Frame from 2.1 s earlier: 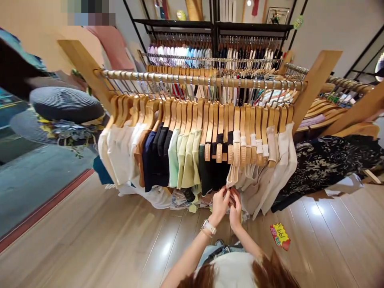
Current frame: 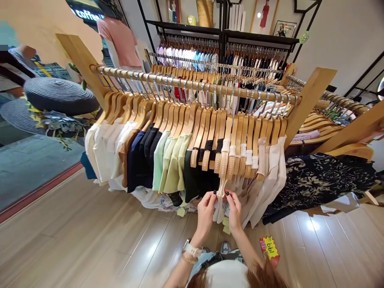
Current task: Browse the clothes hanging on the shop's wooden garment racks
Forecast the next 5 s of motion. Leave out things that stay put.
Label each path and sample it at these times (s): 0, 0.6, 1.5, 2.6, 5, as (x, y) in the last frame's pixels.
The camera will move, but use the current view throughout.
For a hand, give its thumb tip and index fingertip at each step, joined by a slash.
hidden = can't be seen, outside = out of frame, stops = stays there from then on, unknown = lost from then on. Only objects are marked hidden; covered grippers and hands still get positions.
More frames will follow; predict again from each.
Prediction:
cream sleeveless top on a wooden hanger: (222, 182) (226, 179) (225, 177) (228, 181) (223, 173)
left hand: (215, 194)/(219, 197) (223, 188)/(223, 189) (223, 191)/(224, 187) (228, 189)/(226, 188) (225, 179)/(223, 179)
right hand: (228, 194)/(224, 191) (224, 191)/(224, 186) (227, 191)/(224, 185) (231, 186)/(229, 185) (225, 179)/(226, 180)

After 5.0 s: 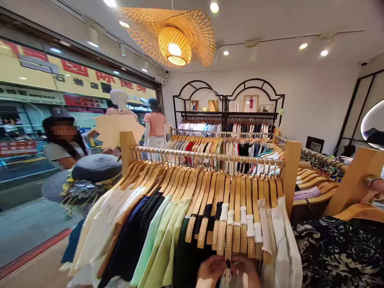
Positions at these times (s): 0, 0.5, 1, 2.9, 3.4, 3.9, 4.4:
cream sleeveless top on a wooden hanger: (227, 253) (228, 259) (229, 233) (226, 244) stops
right hand: (229, 263)/(231, 266) (234, 244)/(235, 240) (234, 255)/(231, 251) outside/(222, 282) outside/(227, 271) outside/(219, 285) outside

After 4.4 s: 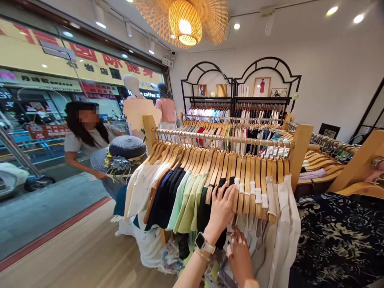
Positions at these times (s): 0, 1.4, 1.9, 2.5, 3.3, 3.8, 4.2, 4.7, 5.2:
left hand: (234, 204)/(236, 185) (229, 209)/(236, 191) (223, 223)/(231, 203) (188, 226)/(190, 206) (210, 202)/(211, 183) (208, 200)/(212, 181) (223, 210)/(226, 194) (230, 209)/(232, 192) (234, 211)/(233, 191)
right hand: (233, 244)/(226, 234) (232, 246)/(229, 229) (227, 247)/(230, 228) (199, 269)/(203, 251) (208, 284)/(207, 275) (232, 229)/(229, 218) (236, 147)/(235, 137) (236, 144)/(235, 135) (238, 145)/(243, 129)

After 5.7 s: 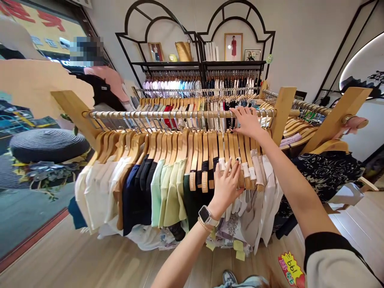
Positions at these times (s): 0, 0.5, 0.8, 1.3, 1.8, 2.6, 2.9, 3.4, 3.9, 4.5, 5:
left hand: (245, 186)/(243, 163) (249, 189)/(251, 168) (243, 183)/(249, 165) (247, 189)/(248, 166) (246, 189)/(249, 174) (244, 186)/(247, 175) (243, 186)/(246, 175) (243, 186)/(246, 175) (243, 188)/(245, 171) stops

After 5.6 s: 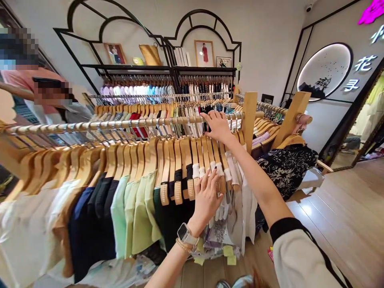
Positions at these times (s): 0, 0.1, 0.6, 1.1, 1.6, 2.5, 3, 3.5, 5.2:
left hand: (219, 191)/(220, 176) (219, 191)/(220, 175) (219, 190)/(221, 175) (218, 190)/(219, 173) (219, 189)/(220, 170) (221, 190)/(221, 170) (221, 194)/(219, 174) (215, 207)/(209, 196) unknown

